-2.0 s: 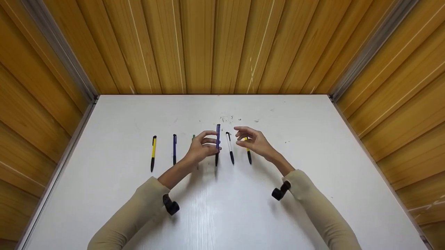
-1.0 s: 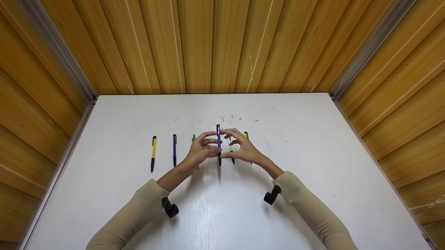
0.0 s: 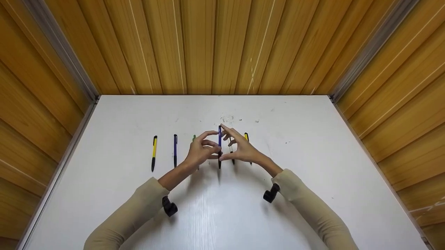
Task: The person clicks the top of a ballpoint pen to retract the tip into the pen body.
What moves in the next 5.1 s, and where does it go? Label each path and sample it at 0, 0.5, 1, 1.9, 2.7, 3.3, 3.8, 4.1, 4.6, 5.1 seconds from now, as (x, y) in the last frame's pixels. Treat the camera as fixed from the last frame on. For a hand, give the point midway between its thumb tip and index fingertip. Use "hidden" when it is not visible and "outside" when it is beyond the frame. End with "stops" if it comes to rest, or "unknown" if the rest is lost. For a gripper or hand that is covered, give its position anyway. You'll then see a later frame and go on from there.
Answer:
left hand: (223, 143) (222, 143) (221, 144) (220, 145) (218, 143) (219, 142) (218, 146) (219, 147) (221, 143) (235, 141)
right hand: (224, 143) (224, 144) (222, 144) (221, 144) (226, 140) (238, 138) (242, 136) (245, 136) (252, 135) (262, 134)

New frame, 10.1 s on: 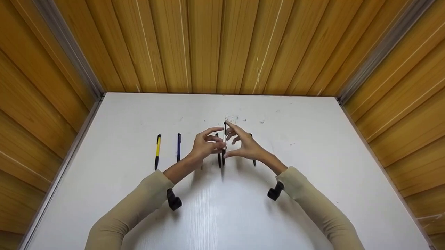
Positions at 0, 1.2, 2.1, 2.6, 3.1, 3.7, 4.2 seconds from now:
white pen with black grip: (225, 143) (228, 145) (226, 146) (231, 146) (237, 145) (237, 149) (238, 149)
left hand: (228, 139) (231, 141) (229, 143) (235, 144) (241, 142) (240, 145) (244, 140)
right hand: (228, 141) (231, 141) (240, 139) (255, 139) (268, 139) (273, 138) (279, 137)

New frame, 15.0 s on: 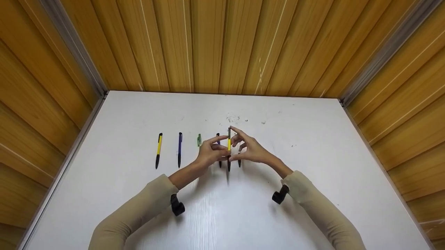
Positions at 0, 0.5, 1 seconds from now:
right hand: (234, 144) (235, 144) (243, 143)

